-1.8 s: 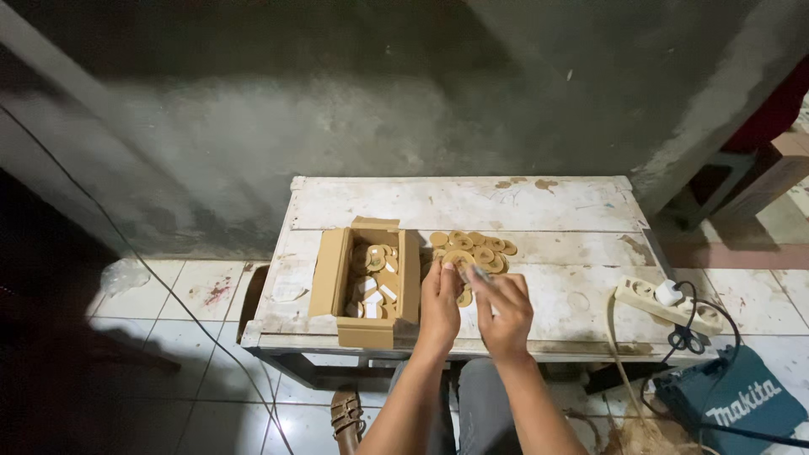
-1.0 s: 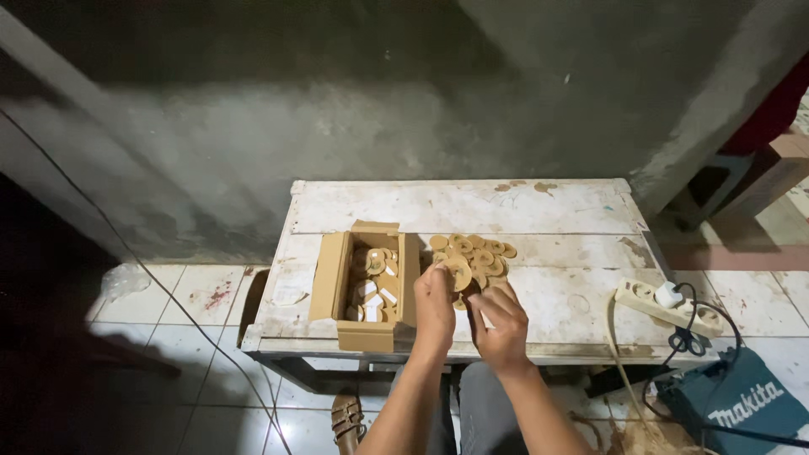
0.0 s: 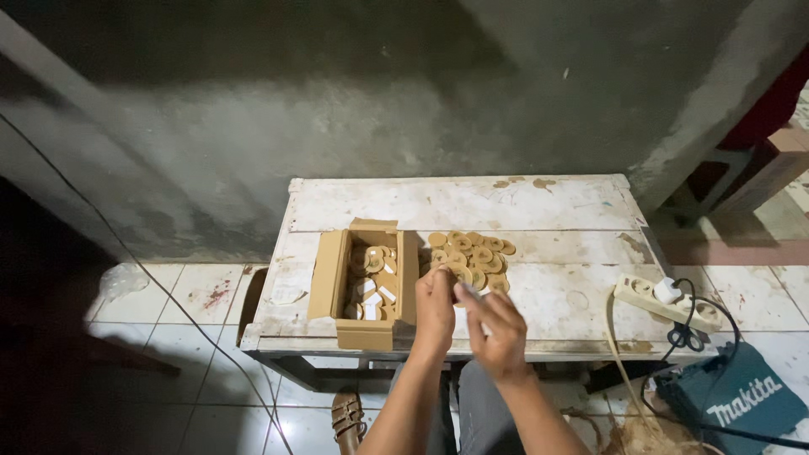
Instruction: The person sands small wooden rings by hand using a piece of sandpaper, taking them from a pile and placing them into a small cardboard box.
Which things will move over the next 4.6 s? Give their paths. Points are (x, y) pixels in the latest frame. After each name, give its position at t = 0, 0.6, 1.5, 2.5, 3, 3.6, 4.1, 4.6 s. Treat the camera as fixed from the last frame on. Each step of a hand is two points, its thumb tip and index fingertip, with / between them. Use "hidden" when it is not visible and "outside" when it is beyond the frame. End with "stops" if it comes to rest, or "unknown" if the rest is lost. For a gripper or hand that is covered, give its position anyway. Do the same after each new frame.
grey sandpaper piece: (470, 293) (472, 287) (487, 284) (483, 299) (473, 284) (466, 284) (470, 274) (474, 280)
left hand: (443, 274)/(454, 288) (447, 266)/(462, 284) (454, 267)/(468, 283) (458, 265)/(461, 293) (451, 254)/(459, 278) (447, 259)/(461, 274) stops
right hand: (468, 303)/(453, 287) (470, 293)/(455, 280) (487, 290)/(473, 278) (475, 303)/(469, 292) (460, 290)/(453, 290) (460, 297)/(456, 288) (459, 281)/(454, 278) (465, 289)/(460, 286)

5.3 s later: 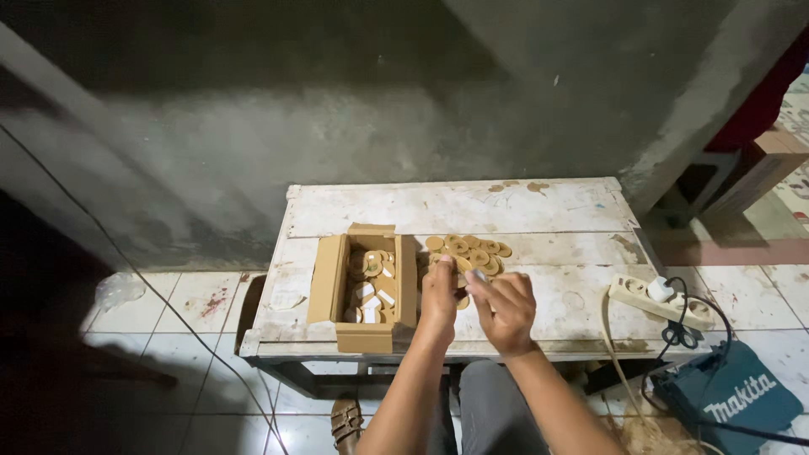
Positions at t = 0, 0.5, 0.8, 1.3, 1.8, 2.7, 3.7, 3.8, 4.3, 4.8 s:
grey sandpaper piece: (478, 278) (480, 282) (483, 286) (466, 298) (465, 286) (470, 285) (472, 290) (475, 280) (475, 291) (473, 288)
right hand: (470, 285)/(463, 281) (482, 285)/(470, 272) (480, 284)/(496, 260) (473, 303)/(459, 293) (476, 292)/(458, 279) (479, 276)/(462, 267) (482, 293)/(461, 286) (481, 289)/(465, 282) (478, 290)/(463, 281) (483, 287)/(466, 275)

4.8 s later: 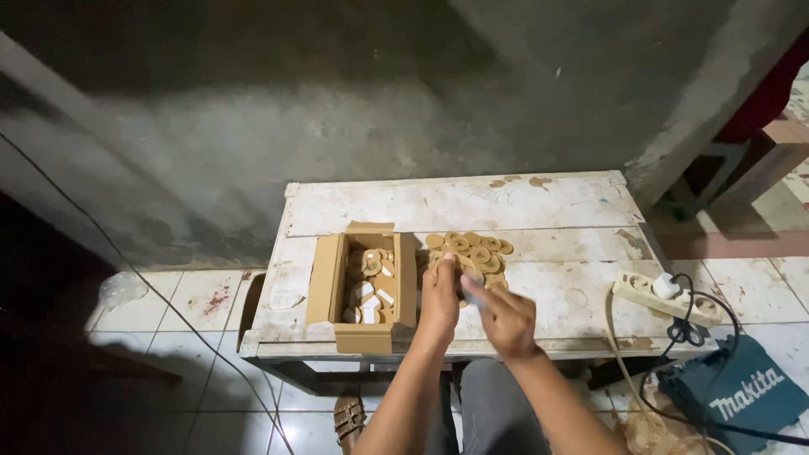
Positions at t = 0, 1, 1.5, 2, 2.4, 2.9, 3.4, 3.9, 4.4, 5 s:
grey sandpaper piece: (470, 292) (469, 288) (467, 295) (476, 299) (480, 294) (468, 302) (461, 306) (468, 303) (474, 292) (469, 304)
round wooden disc: (463, 267) (458, 274) (455, 274) (465, 280) (468, 284) (458, 281) (445, 280) (455, 281) (461, 281) (454, 280)
left hand: (450, 260)/(458, 280) (453, 262)/(467, 276) (447, 260)/(450, 285) (461, 264)/(462, 296) (462, 274)/(466, 299) (452, 268)/(451, 298) (434, 262)/(440, 294) (448, 268)/(445, 296) (457, 267)/(450, 295) (449, 264)/(447, 296)
right hand: (481, 291)/(463, 279) (473, 287)/(460, 264) (472, 300)/(466, 277) (480, 302)/(474, 279) (489, 295)/(478, 274) (476, 308)/(467, 283) (469, 313)/(458, 289) (479, 309)/(468, 287) (488, 297)/(473, 276) (480, 311)/(470, 290)

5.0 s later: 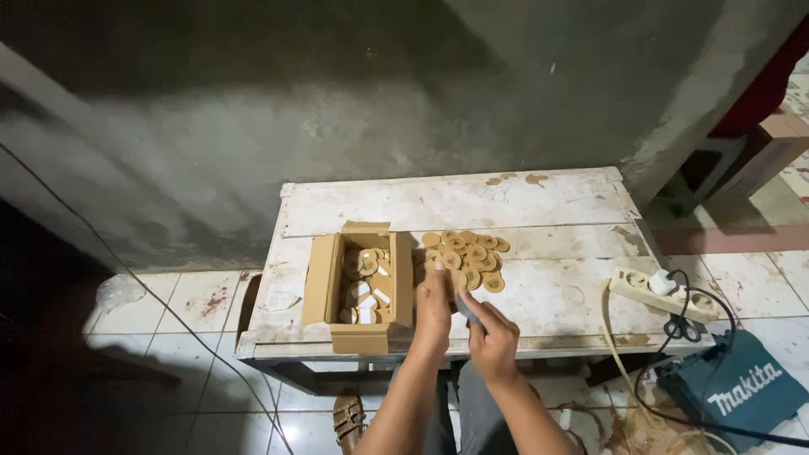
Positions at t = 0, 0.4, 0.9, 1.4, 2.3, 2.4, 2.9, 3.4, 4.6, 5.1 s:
left hand: (442, 264)/(441, 297) (446, 268)/(442, 298) (455, 272)/(453, 298) (445, 264)/(446, 294) (434, 275)/(454, 284) (435, 275)/(457, 293) (433, 289)/(430, 294) (391, 305)/(386, 299) (387, 311)/(383, 303) (389, 280)/(388, 276)
right hand: (475, 312)/(464, 290) (476, 312)/(465, 289) (484, 310)/(470, 284) (474, 305)/(462, 280) (480, 299)/(471, 281) (478, 295)/(469, 288) (466, 300)/(465, 308) (456, 280)/(456, 277) (466, 289)/(463, 284) (473, 287)/(470, 280)

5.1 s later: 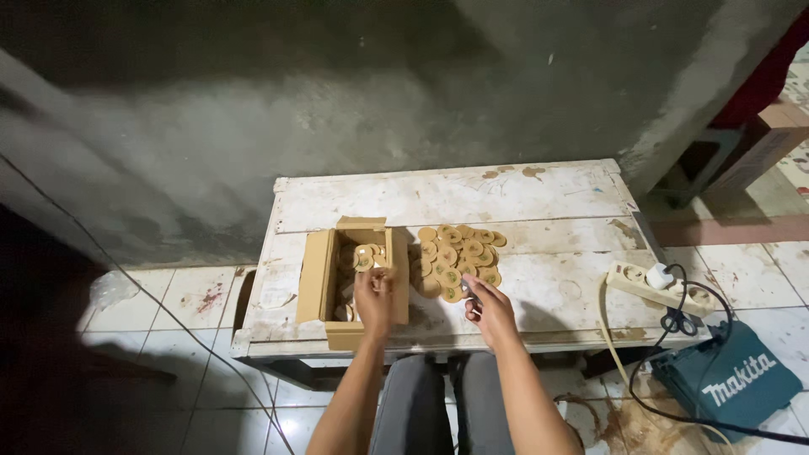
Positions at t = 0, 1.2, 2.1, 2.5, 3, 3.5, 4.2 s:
grey sandpaper piece: (470, 296) (501, 291) (489, 296) (482, 291) (465, 292) (474, 294) (472, 288)
wooden disc with green mark: (382, 274) (469, 284) (469, 290) (466, 280) (452, 266) (460, 271) (460, 271)
left hand: (385, 277)/(383, 273) (462, 296)/(465, 292) (467, 297)/(469, 287) (467, 296)/(459, 265) (451, 279)/(443, 247) (453, 277)/(453, 253) (452, 274)/(453, 254)
right hand: (470, 284)/(467, 276) (494, 288)/(490, 272) (489, 300)/(483, 283) (485, 291)/(481, 284) (479, 295)/(464, 290) (484, 294)/(467, 282) (472, 303)/(457, 301)

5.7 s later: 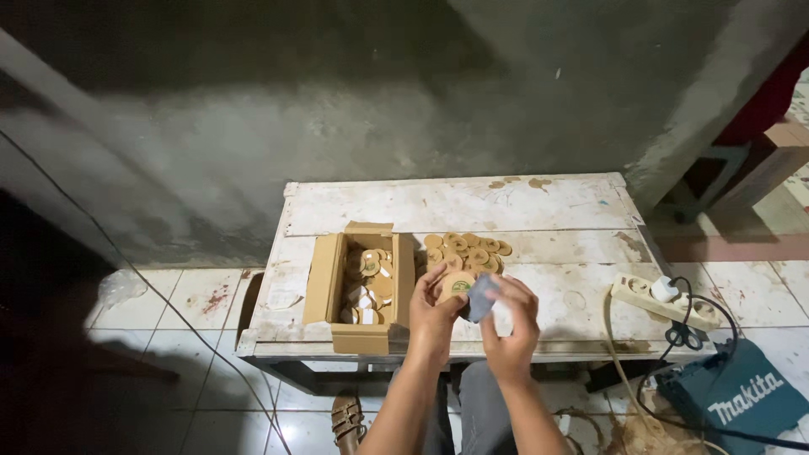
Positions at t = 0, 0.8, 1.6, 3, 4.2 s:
left hand: (464, 297)/(446, 266) (463, 286)/(463, 280) (467, 285)/(466, 280) (463, 291)/(461, 287) (455, 280)/(448, 276)
right hand: (487, 303)/(487, 291) (484, 296)/(486, 297) (485, 295)/(487, 296) (482, 293)/(483, 297) (473, 272)/(483, 281)

